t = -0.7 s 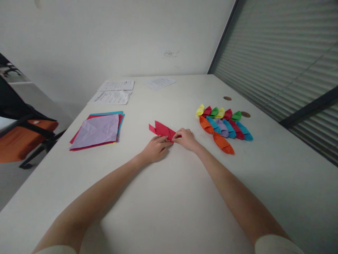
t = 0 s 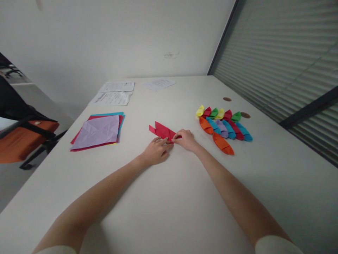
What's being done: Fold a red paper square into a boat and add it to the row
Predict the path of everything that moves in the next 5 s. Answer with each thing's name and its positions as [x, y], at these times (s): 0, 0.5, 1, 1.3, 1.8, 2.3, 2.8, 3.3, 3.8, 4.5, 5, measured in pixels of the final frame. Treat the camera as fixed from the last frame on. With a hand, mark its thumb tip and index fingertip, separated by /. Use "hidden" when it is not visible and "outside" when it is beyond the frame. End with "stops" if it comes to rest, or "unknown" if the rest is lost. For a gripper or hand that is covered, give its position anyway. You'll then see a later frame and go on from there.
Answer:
red folded origami paper: [165, 133] [165, 133] [165, 133] [165, 132] [165, 133] [160, 135] stops
right hand: [172, 140]/[173, 140] [173, 140]/[173, 140] [172, 140]/[173, 140] [180, 136]/[173, 137] [179, 141]/[172, 145] [178, 137]/[175, 136] [174, 140]/[173, 138] [173, 139]/[171, 139] [174, 143]/[170, 143] [172, 143]/[169, 145] [173, 146]/[169, 146]

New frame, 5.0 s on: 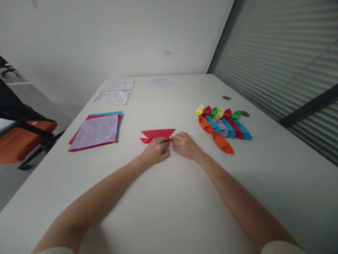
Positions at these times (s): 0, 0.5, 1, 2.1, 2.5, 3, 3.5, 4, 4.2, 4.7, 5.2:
red folded origami paper: [158, 136] [158, 137] [158, 136] [153, 151] [154, 152] [152, 152] [152, 152] [152, 151] [152, 150] stops
left hand: [167, 151]/[171, 145] [167, 150]/[171, 144] [167, 150]/[171, 145] [162, 135]/[163, 137] [165, 136]/[164, 140] [166, 139]/[166, 142] [166, 141]/[167, 142] [166, 141]/[166, 141] stops
right hand: [172, 146]/[169, 146] [172, 142]/[169, 141] [173, 138]/[173, 141] [171, 132]/[168, 137] [169, 138]/[168, 139] [168, 141]/[169, 143] [168, 141]/[169, 143] [169, 140]/[170, 142] [169, 141]/[168, 143] [168, 144]/[167, 145] [167, 145]/[165, 146]

